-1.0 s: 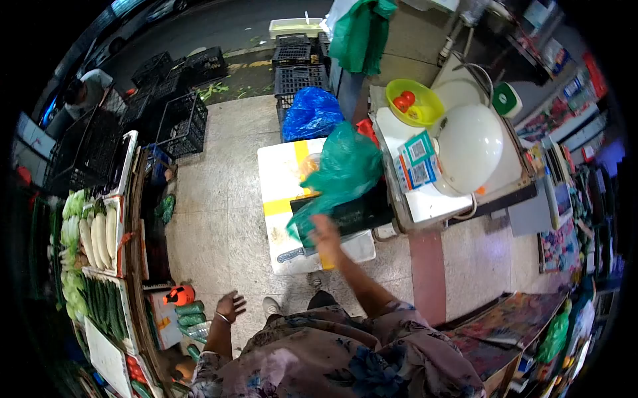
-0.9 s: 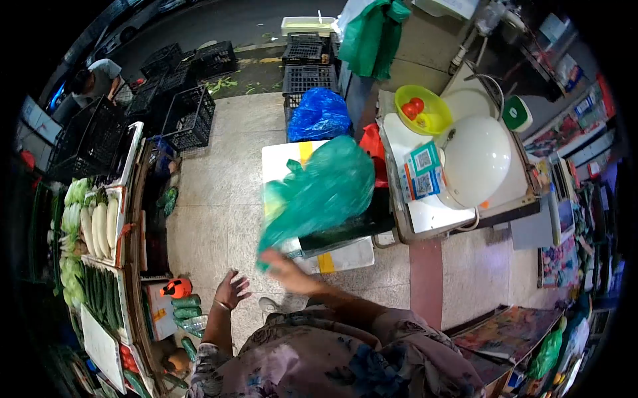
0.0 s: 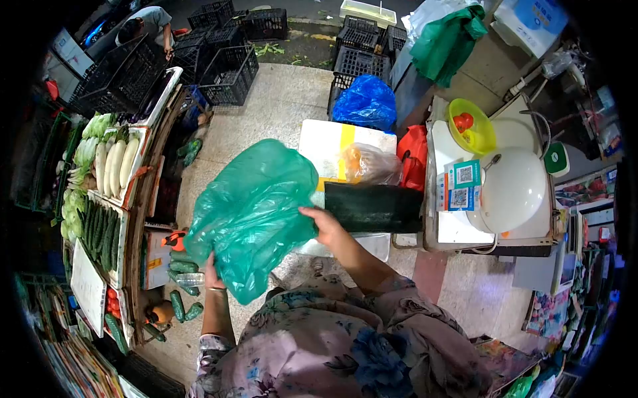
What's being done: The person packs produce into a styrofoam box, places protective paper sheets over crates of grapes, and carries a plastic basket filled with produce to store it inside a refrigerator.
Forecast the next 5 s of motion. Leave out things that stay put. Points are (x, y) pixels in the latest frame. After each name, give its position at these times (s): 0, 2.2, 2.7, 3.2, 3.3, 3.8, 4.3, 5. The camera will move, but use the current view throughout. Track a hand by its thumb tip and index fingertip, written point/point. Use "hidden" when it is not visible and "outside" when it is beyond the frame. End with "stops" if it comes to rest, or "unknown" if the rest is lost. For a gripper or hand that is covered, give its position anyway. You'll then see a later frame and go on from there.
green plastic bag: (255, 214) (236, 263) (241, 262) (195, 213) (191, 198) (350, 125) (455, 179) (455, 179)
left hand: (214, 250)/(227, 243) (221, 291)/(228, 288) (234, 286)/(227, 285) (220, 226)/(223, 219) (210, 219)/(214, 209) (183, 224)/(184, 218) (177, 177)/(179, 179) (189, 113)/(190, 112)
right hand: (301, 207)/(294, 207) (368, 120)/(371, 119) (362, 115)/(362, 119) (227, 218)/(225, 193) (216, 219)/(218, 202) (279, 174)/(290, 172) (256, 129)/(260, 134) (223, 88)/(223, 90)

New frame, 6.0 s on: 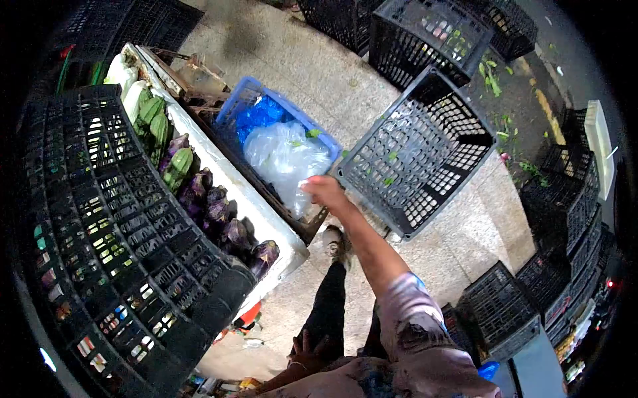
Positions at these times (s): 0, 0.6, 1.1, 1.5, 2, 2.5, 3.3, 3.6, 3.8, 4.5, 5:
large clear plastic bag: (286, 159) (460, 218) (585, 311) outside outside outside outside outside outside outside (141, 376)
left hand: (333, 361)/(326, 338) (331, 355)/(326, 331) (295, 333)/(291, 322) (305, 367)/(314, 356) outside outside outside outside outside outside (148, 381)/(147, 379)
right hand: (311, 189)/(310, 185) (504, 278)/(503, 279) (465, 381)/(469, 373) outside outside outside outside outside outside (164, 389)/(162, 387) (142, 373)/(131, 367)

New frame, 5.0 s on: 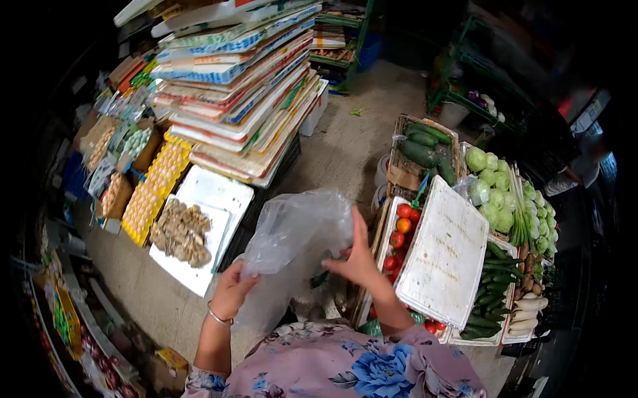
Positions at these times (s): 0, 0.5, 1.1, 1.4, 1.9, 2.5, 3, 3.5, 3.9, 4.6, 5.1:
large clear plastic bag: (292, 249) (323, 135) (387, 82) (386, 58) (393, 36) (366, 34) (331, 33) (290, 62) (289, 73) (291, 79) (275, 66)
left hand: (258, 277)/(259, 269) (304, 156)/(310, 141) (348, 86)/(348, 85) (351, 44)/(352, 45) (357, 40)/(353, 37) (340, 60)/(334, 56) (336, 68)/(332, 73) (310, 75)/(313, 75) (304, 82)/(305, 82) (333, 98)/(332, 100) (301, 80)/(306, 89)
right hand: (326, 260)/(353, 209) (355, 155)/(355, 147) (424, 79)/(417, 80) (424, 67)/(417, 68) (424, 37)/(418, 35) (383, 22)/(377, 22) (325, 14)/(320, 15) (277, 22)/(273, 21) (314, 68)/(309, 71) (287, 67)/(281, 62) (268, 49)/(266, 53)

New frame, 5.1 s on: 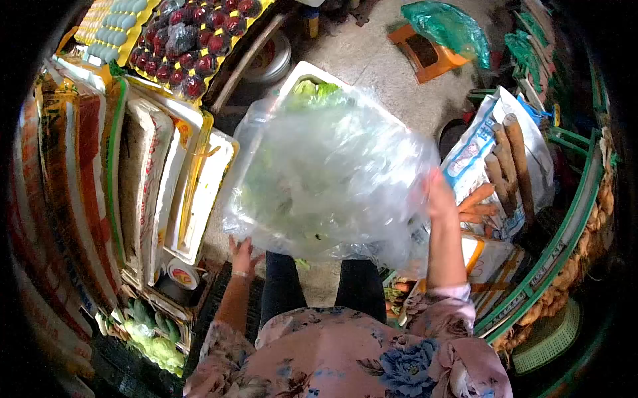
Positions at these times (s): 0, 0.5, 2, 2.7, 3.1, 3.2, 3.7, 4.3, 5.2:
large clear plastic bag: (331, 177) (330, 164) (317, 152) (327, 149) (342, 148) (345, 150) (351, 152) (354, 158) (327, 155)
left hand: (248, 239)/(231, 238) (249, 196)/(216, 193) (271, 186)/(261, 172) (259, 183)/(251, 179) (341, 100)/(342, 84) (348, 98)/(350, 83) (345, 108)/(335, 99) (359, 119)/(357, 109) (357, 202)/(359, 190)
right hand: (412, 178)/(405, 163) (414, 123)/(440, 119) (300, 104)/(303, 88) (300, 94)/(304, 89) (359, 107)/(361, 92) (358, 108)/(361, 94) (359, 111)/(359, 106) (425, 156)/(435, 154) (398, 142)/(399, 134)

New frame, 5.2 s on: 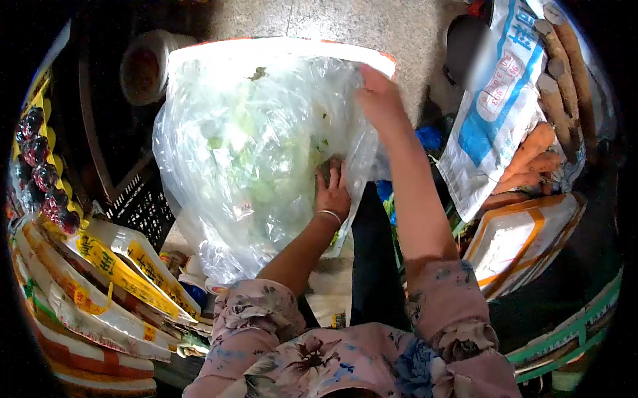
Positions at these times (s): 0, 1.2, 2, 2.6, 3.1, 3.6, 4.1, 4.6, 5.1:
large clear plastic bag: (264, 159) (270, 174) (274, 183) (269, 198) (284, 186) (278, 178) (278, 173) (271, 189) (275, 179)
left hand: (345, 193)/(344, 172) (251, 272)/(260, 268) (285, 260)/(282, 255) (216, 271)/(225, 260) (218, 245)/(219, 243) (205, 231)/(211, 221) (208, 220)/(219, 212) (317, 267)/(316, 252) (330, 250)/(328, 229)
right hand: (369, 91)/(366, 74) (312, 240)/(316, 241) (351, 221)/(350, 226) (323, 267)/(320, 260) (336, 266)/(343, 259) (325, 238)/(329, 231) (316, 243)/(317, 234) (342, 223)/(353, 208) (335, 175)/(327, 177)

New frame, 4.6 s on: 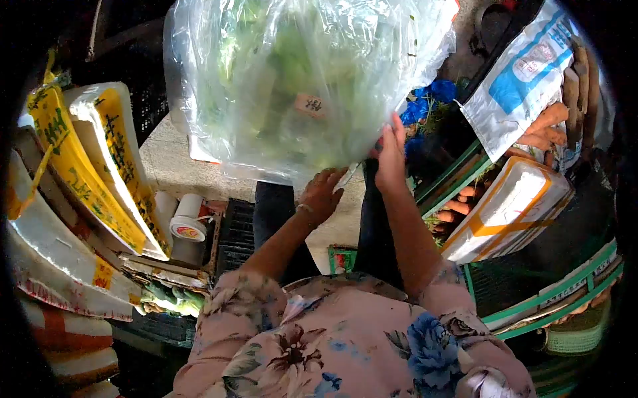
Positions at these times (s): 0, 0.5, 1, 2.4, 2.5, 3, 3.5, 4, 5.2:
large clear plastic bag: (302, 82) (297, 82) (305, 63) (294, 37) (286, 32) (279, 48) (277, 54) (299, 67) (302, 57)
left hand: (335, 186)/(337, 167) (343, 173)/(343, 150) (342, 177)/(346, 157) (225, 72)/(212, 60) (212, 83)/(204, 64) (210, 140)/(212, 133) (201, 145)/(206, 137) (257, 153)/(254, 146) (206, 123)/(221, 115)
right hand: (387, 128)/(395, 119) (371, 87)/(357, 90) (451, 65)/(446, 63) (204, 5)/(215, 4) outside outside outside (400, 1)/outside (328, 171)/(329, 162)

